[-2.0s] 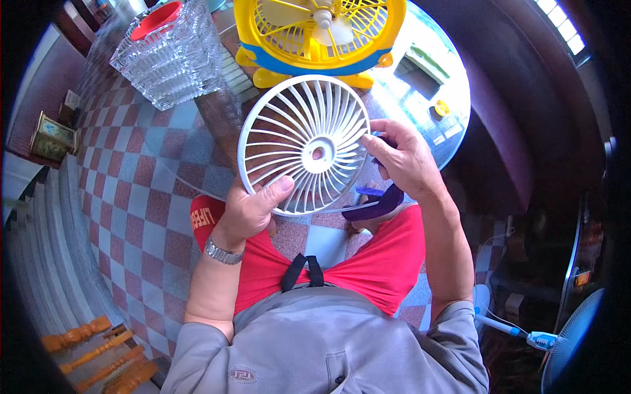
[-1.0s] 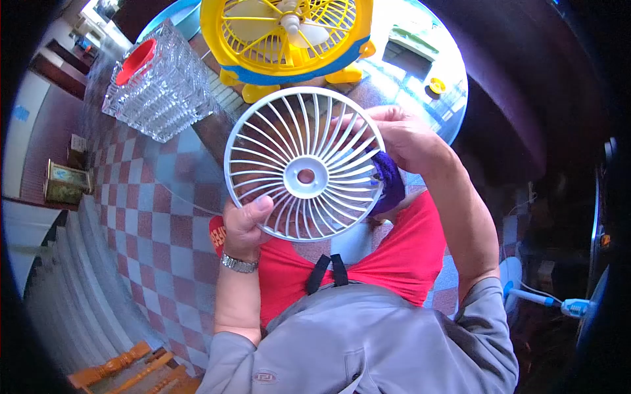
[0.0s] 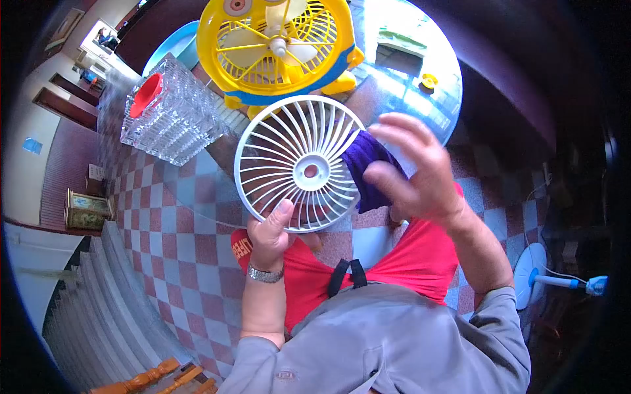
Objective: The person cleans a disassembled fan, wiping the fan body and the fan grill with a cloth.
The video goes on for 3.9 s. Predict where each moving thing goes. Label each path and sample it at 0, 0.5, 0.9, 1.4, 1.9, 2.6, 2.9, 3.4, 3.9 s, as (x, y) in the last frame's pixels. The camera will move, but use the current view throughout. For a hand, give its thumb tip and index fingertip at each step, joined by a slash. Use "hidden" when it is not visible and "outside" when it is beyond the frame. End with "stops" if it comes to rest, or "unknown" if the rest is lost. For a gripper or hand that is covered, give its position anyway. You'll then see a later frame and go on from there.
purple cloth: (371, 167) (364, 202) (378, 201) (377, 205) (368, 205) (380, 193) (369, 185) (369, 200) (353, 202)
left hand: (283, 203)/(279, 174) (295, 206)/(293, 179) (298, 207)/(294, 179) (297, 205)/(297, 181) (297, 204)/(297, 180) (294, 205)/(292, 181) (297, 202)/(297, 178) (299, 207)/(295, 171) (315, 232)/(300, 171)
right hand: (375, 165)/(379, 132) (372, 156)/(366, 147) (377, 150)/(372, 142) (370, 163)/(361, 158) (367, 172)/(358, 169) (389, 152)/(380, 147) (379, 177)/(366, 171) (372, 176)/(368, 163) (355, 182)/(353, 169)

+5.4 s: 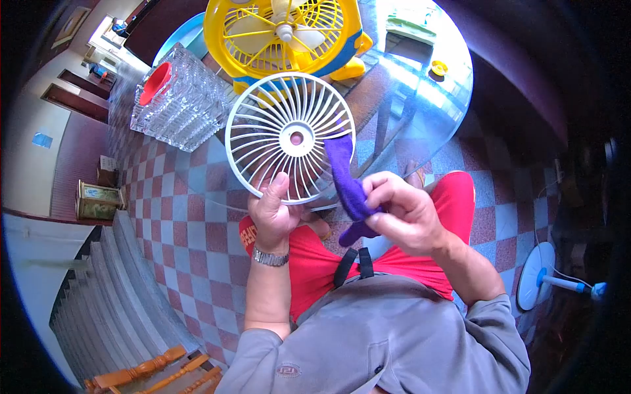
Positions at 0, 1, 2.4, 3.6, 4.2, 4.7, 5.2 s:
white round fan grill: (292, 138) (292, 148) (302, 142) (298, 148) (296, 148) (301, 151) (295, 149)
purple cloth: (349, 190) (417, 200) (393, 171) (383, 166) (359, 173) (367, 186) (366, 177)
left hand: (278, 175)/(277, 150) (267, 195)/(276, 155) (285, 180)/(285, 152) (283, 183)/(283, 152) (286, 186)/(283, 154) (281, 194)/(283, 156) (267, 193)/(272, 156)
right hand: (373, 221)/(368, 207) (440, 194)/(426, 181) (416, 171)/(406, 138) (391, 166)/(374, 149) (368, 151)/(357, 144) (346, 167)/(346, 126) (365, 105)/(342, 130)

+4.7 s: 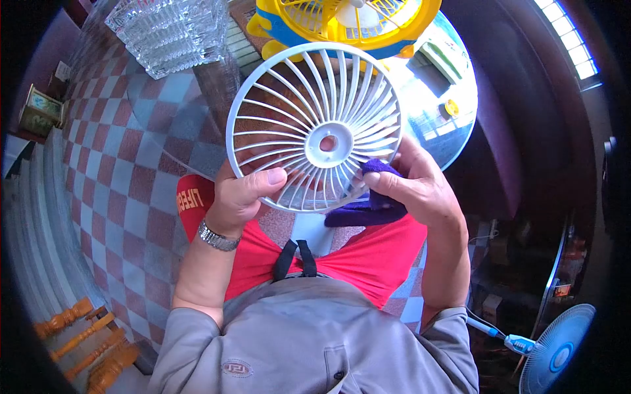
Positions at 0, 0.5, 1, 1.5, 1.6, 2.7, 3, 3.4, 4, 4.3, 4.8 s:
white round fan grill: (318, 131) (310, 126) (306, 127) (323, 126) (312, 123) (330, 130) (332, 130) (328, 129) (330, 130) (332, 132) (337, 133)
purple cloth: (379, 199) (377, 188) (363, 200) (368, 190) (365, 192) (369, 197) (368, 202) (372, 204) (376, 199) (388, 201) (432, 216)
left hand: (275, 175)/(289, 128) (258, 168)/(274, 121) (255, 182)/(278, 125) (265, 162)/(294, 130) (255, 157)/(281, 128) (302, 176)/(308, 141) (303, 177)/(308, 142) (301, 176)/(307, 142) (304, 175)/(308, 141) (296, 173)/(307, 139) (302, 175)/(314, 138)
right hand: (371, 173)/(372, 125) (408, 117)/(369, 128) (387, 106)/(359, 114) (336, 80)/(329, 72) (368, 85)/(361, 78) (381, 171)/(386, 167) (389, 162)/(393, 157) (386, 166)/(387, 158) (388, 163)/(389, 156) (400, 171)/(400, 167) (454, 191)/(443, 182)

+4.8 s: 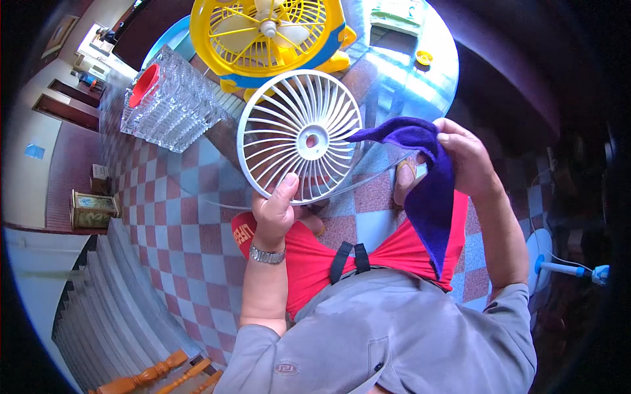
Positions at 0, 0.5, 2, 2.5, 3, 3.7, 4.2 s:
white round fan grill: (303, 138) (299, 137) (288, 135) (278, 134) stops
purple cloth: (432, 169) (395, 184) (396, 139) (383, 169) (369, 178) (368, 163) (345, 193)
left hand: (290, 180)/(287, 149) (283, 178)/(280, 147) (269, 178)/(268, 148) (267, 172)/(262, 144) (263, 171)/(262, 144) (277, 176)/(271, 146) (271, 181)/(266, 148)
right hand: (442, 135)/(428, 132) (409, 205)/(401, 197) (393, 109)/(384, 106) (384, 124)/(376, 118) (367, 145)/(360, 140) (360, 150)/(368, 146) (334, 137)/(329, 135)

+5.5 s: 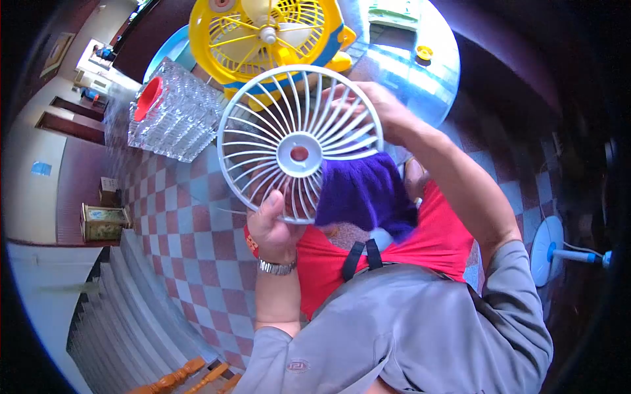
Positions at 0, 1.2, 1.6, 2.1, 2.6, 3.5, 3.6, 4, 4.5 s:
white round fan grill: (300, 146) (292, 136) (295, 140) (297, 137) (295, 140) (302, 135) (301, 138) (303, 141) (289, 168)
purple cloth: (365, 194) (332, 162) (347, 177) (359, 168) (344, 174) (343, 173) (338, 180) (346, 179) (355, 207)
left hand: (275, 194)/(277, 162) (285, 179)/(282, 149) (290, 185)/(280, 154) (298, 184)/(285, 154) (294, 181)/(290, 156) (299, 177)/(296, 153) (296, 180)/(294, 155) (276, 179)/(281, 153) (253, 222)/(254, 180)
right hand: (330, 104)/(326, 105) (345, 160)/(338, 146) (358, 146)/(352, 135) (371, 134)/(365, 127) (354, 154)/(344, 145) (355, 157)/(344, 147) (349, 167)/(341, 155) (359, 106)/(339, 125) (359, 149)/(351, 145)

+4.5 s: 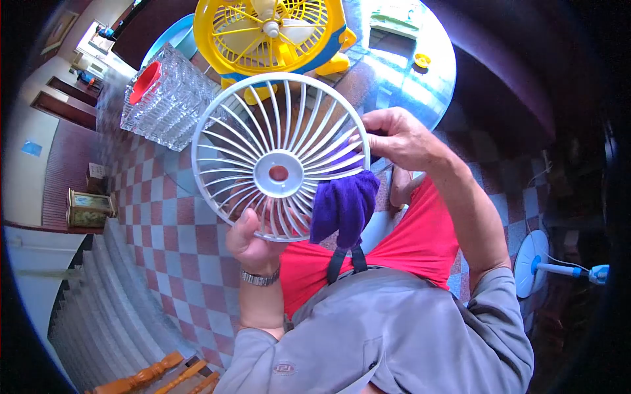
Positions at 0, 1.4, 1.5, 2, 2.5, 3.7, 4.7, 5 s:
white round fan grill: (281, 161) (325, 188) (251, 184) (366, 199) (283, 165) (223, 170) (267, 126) (267, 127)
purple cloth: (344, 205) (381, 243) (335, 232) (346, 173) (341, 138) (383, 130) (346, 142) (344, 143)
left hand: (241, 213)/(245, 170) (269, 248)/(280, 191) (215, 244)/(235, 191) (308, 268)/(315, 207) (247, 209)/(253, 173) (201, 218)/(210, 182) (241, 164)/(252, 140) (240, 164)/(252, 140)
right hand: (352, 146)/(344, 143) (308, 144)/(313, 133) (344, 117)/(348, 113) (312, 122)/(321, 115) (366, 99)/(372, 93) (426, 75)/(427, 67) (358, 130)/(354, 114) (355, 123)/(352, 108)

